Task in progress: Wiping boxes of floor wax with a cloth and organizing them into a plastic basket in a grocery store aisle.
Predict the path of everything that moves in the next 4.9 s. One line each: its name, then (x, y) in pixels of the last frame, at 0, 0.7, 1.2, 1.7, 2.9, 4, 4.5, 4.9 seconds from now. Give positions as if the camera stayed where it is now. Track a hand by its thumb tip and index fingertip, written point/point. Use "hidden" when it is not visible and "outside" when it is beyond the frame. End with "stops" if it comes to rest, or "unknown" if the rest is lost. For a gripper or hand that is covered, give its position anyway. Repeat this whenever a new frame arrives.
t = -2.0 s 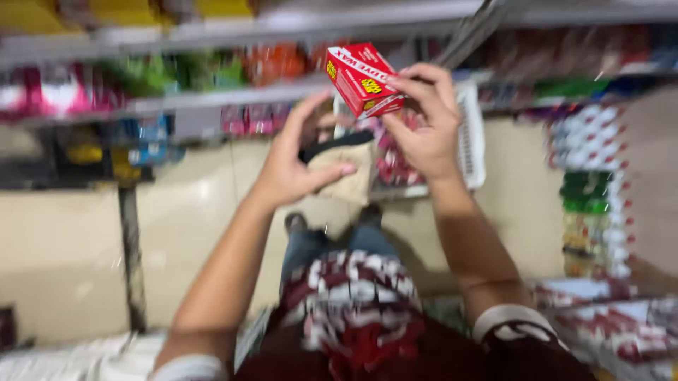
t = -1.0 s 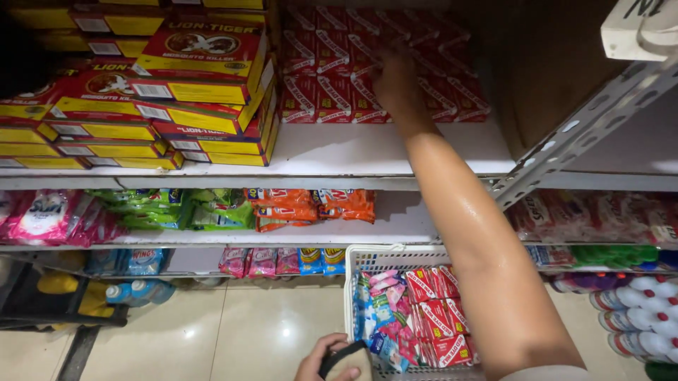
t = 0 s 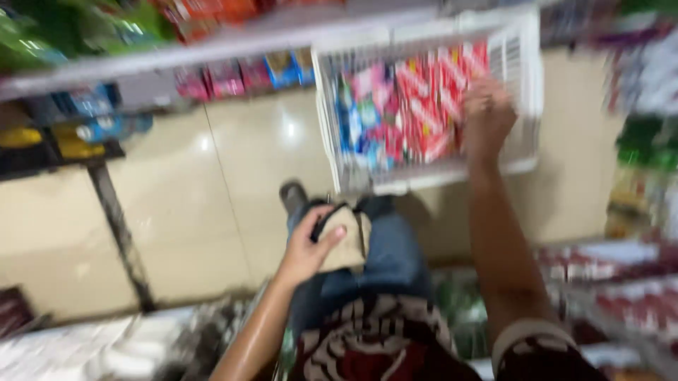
beige cloth with black trim: (343, 238) (370, 273) (366, 272) (333, 250) (263, 340) (274, 339) (291, 354) (218, 306)
red floor wax box: hidden hidden hidden (403, 168) (267, 227) (264, 269) (269, 288) (290, 306)
left hand: (346, 233)/(339, 214) (365, 260)/(367, 255) (358, 257)/(362, 257) (321, 250)/(317, 225) (259, 336)/(226, 302) (265, 330)/(216, 312) (291, 354)/(241, 342) (218, 310)/(159, 287)

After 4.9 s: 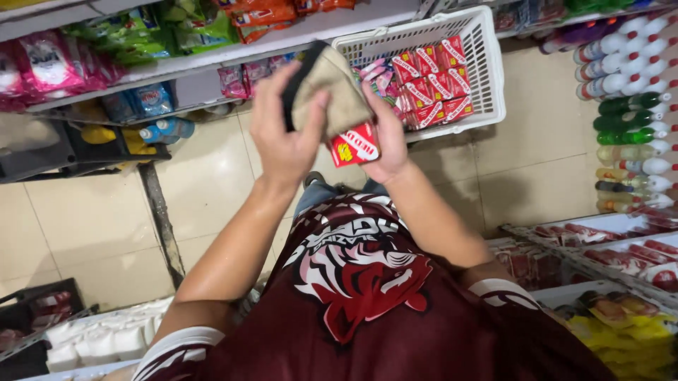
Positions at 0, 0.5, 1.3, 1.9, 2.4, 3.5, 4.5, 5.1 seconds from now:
beige cloth with black trim: (328, 90) (332, 88) (331, 134) (251, 143) (305, 138) (346, 114) (330, 73) (348, 114)
red floor wax box: (355, 138) (351, 142) (353, 117) (334, 133) (332, 128) (380, 118) (370, 120) (349, 78)
left hand: (327, 95)/(299, 67) (326, 91)/(303, 54) (326, 140)/(310, 109) (219, 124)/(264, 107) (297, 139)/(277, 114) (339, 113)/(323, 88) (324, 77)/(297, 50) (343, 115)/(320, 91)
right hand: (370, 88)/(339, 84) (371, 100)/(339, 94) (364, 90)/(328, 93) (354, 104)/(315, 99) (331, 101)/(308, 112) (406, 88)/(374, 77) (388, 87)/(357, 66) (375, 79)/(347, 61)

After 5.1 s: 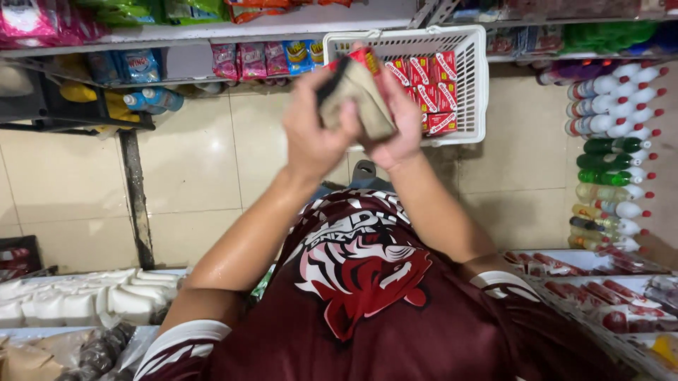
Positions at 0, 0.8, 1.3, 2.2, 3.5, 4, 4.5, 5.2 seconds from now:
beige cloth with black trim: (355, 99) (349, 88) (372, 116) (370, 45) (361, 105) (373, 80) (404, 121) (360, 70)
red floor wax box: (360, 64) (368, 71) (382, 78) (390, 77) (364, 51) (367, 135) (373, 128) (383, 120)
left hand: (350, 99)/(331, 70) (346, 93)/(327, 59) (375, 110)/(364, 78) (371, 50)/(349, 11) (360, 102)/(348, 68) (371, 62)/(361, 38) (404, 107)/(400, 66) (358, 51)/(350, 30)
right hand: (386, 70)/(360, 46) (380, 70)/(345, 65) (395, 84)/(381, 61) (420, 60)/(411, 19) (378, 70)/(389, 24) (354, 144)/(366, 97) (370, 147)/(404, 80) (410, 76)/(380, 60)

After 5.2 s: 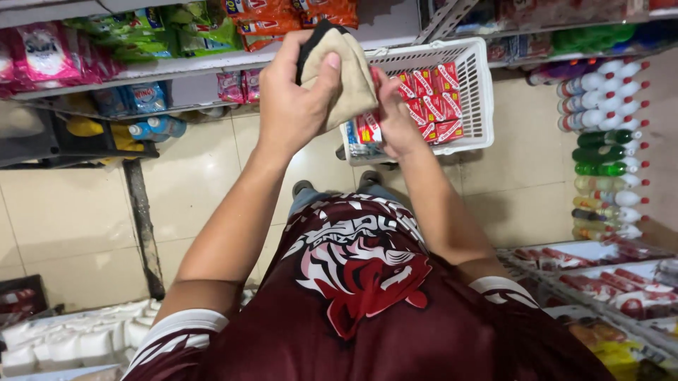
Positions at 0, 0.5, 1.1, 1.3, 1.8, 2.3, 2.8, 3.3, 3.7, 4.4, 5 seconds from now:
beige cloth with black trim: (339, 76) (343, 106) (324, 97) (304, 72) (354, 112) (367, 118) (394, 148) (445, 123) (442, 92) (379, 63) outside
red floor wax box: (368, 125) (351, 63) (338, 72) (340, 70) (349, 77) (385, 83) (429, 62) (459, 38) (451, 14) outside outside
left hand: (335, 59)/(326, 41) (342, 108)/(327, 78) (328, 97)/(303, 76) (303, 77)/(280, 52) (356, 110)/(343, 80) (365, 112)/(356, 89) (399, 136)/(383, 56) (459, 123)/(446, 64) (454, 112)/(455, 55) (396, 67)/outside outside
right hand: (389, 81)/(361, 71) (369, 55)/(343, 60) (351, 69)/(323, 76) (357, 65)/(329, 69) (381, 79)/(352, 71) (420, 70)/(389, 57) (441, 92)/(426, 73) (462, 88)/(480, 48) (462, 68)/outside outside outside

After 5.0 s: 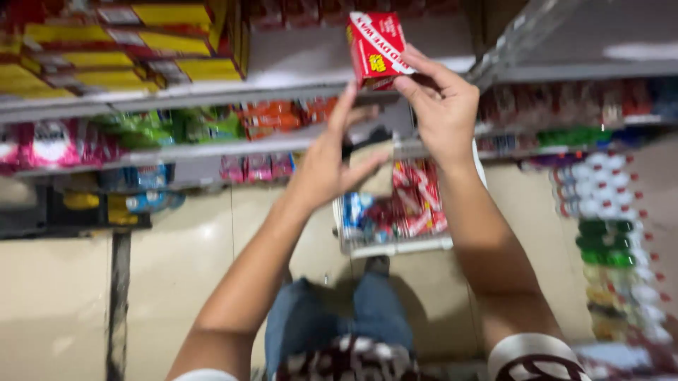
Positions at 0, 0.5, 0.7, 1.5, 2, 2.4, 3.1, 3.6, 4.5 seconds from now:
beige cloth with black trim: (370, 167) (366, 225) (360, 233) (381, 257) (331, 289) (328, 289) (337, 289) (321, 246) (365, 243)
red floor wax box: (378, 49) outside outside hidden hidden hidden hidden hidden hidden
red floor wax box: hidden hidden hidden hidden hidden (395, 183) (395, 178) (398, 172) (370, 211)
left hand: (384, 164)/(347, 93) (379, 219)/(364, 172) (371, 234)/(356, 195) (381, 245)/(383, 228) (329, 273)/(337, 268) (317, 273)/(329, 270) (326, 272)/(340, 274) (310, 227)/(324, 220) (369, 241)/(363, 208)
right hand: (399, 83)/(405, 55) outside outside (426, 152)/(425, 144) (421, 201)/(426, 187) (392, 190)/(410, 177) (391, 185)/(401, 169) (420, 166)/(427, 144) (380, 219)/(357, 203)

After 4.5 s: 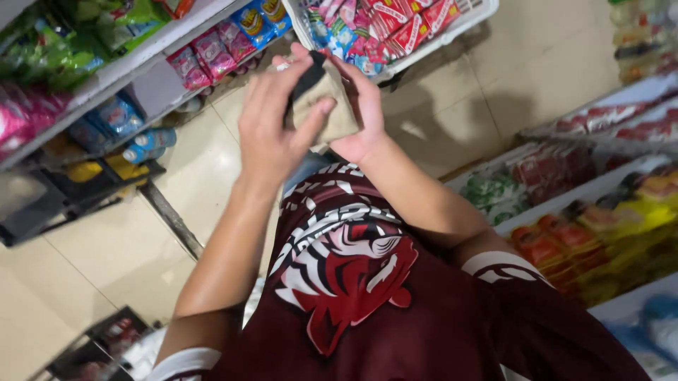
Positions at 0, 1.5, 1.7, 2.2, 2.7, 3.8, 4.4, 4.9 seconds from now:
beige cloth with black trim: (321, 103) (286, 129) (220, 105) (230, 112) (242, 97) (242, 83) (267, 103) (259, 84)
red floor wax box: (319, 56) (260, 83) (282, 130) (288, 131) (299, 127) (308, 113) (293, 50) (278, 29)
left hand: (325, 98)/(298, 57) (295, 133)/(245, 105) (235, 105)/(172, 85) (244, 111)/(184, 92) (257, 103)/(194, 82) (257, 91)/(197, 62) (275, 111)/(218, 80) (268, 95)/(205, 64)
right hand: (335, 63)/(299, 54) (292, 71)/(239, 56) (287, 83)/(250, 79) (296, 84)/(259, 79) (306, 76)/(268, 71) (318, 55)/(265, 34) (320, 39)/(266, 21) (309, 22)/(251, 2)

